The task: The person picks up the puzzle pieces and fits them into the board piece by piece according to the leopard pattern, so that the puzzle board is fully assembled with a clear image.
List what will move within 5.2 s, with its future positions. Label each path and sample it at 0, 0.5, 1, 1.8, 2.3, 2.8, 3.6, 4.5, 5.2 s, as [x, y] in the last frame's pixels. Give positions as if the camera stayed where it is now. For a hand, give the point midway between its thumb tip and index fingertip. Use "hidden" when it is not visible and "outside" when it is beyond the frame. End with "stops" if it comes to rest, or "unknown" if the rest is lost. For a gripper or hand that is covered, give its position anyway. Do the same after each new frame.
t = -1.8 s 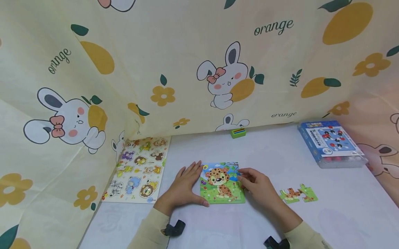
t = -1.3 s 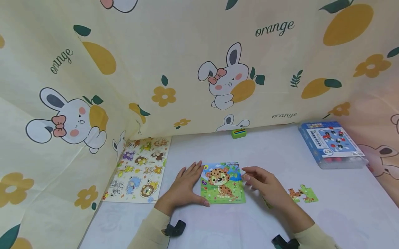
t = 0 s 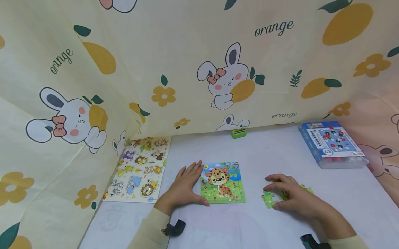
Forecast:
green grass puzzle piece: [269, 199] [266, 197] [249, 196] [220, 192] [211, 193] [208, 195] stops
right hand: [270, 198] [265, 190] [250, 189] [226, 185] [213, 188] [212, 187] [213, 184] [264, 167] [309, 163]

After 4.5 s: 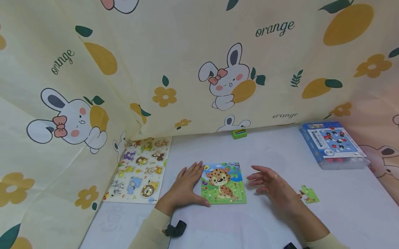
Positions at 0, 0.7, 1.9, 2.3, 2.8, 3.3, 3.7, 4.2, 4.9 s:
puzzle piece with leopard body: [292, 198] [292, 198] [287, 191] [269, 192] [243, 193] [228, 192] [225, 193] [223, 196] [223, 198]
right hand: [265, 168] [310, 164] [294, 188] [276, 187] [249, 189] [232, 191] [228, 191] [228, 196] [226, 201]

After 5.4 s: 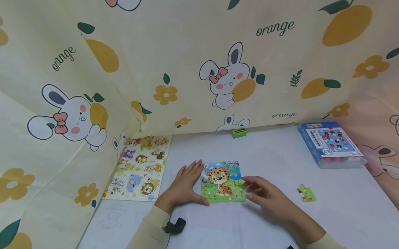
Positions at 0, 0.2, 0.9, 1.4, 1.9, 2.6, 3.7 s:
green corner puzzle piece with leopard tail: [307, 194] [307, 194] [307, 194] [307, 193] [307, 193] [272, 191] [235, 191]
right hand: [247, 186] [264, 179] [319, 168] [306, 190] [308, 187] [275, 185] [238, 186]

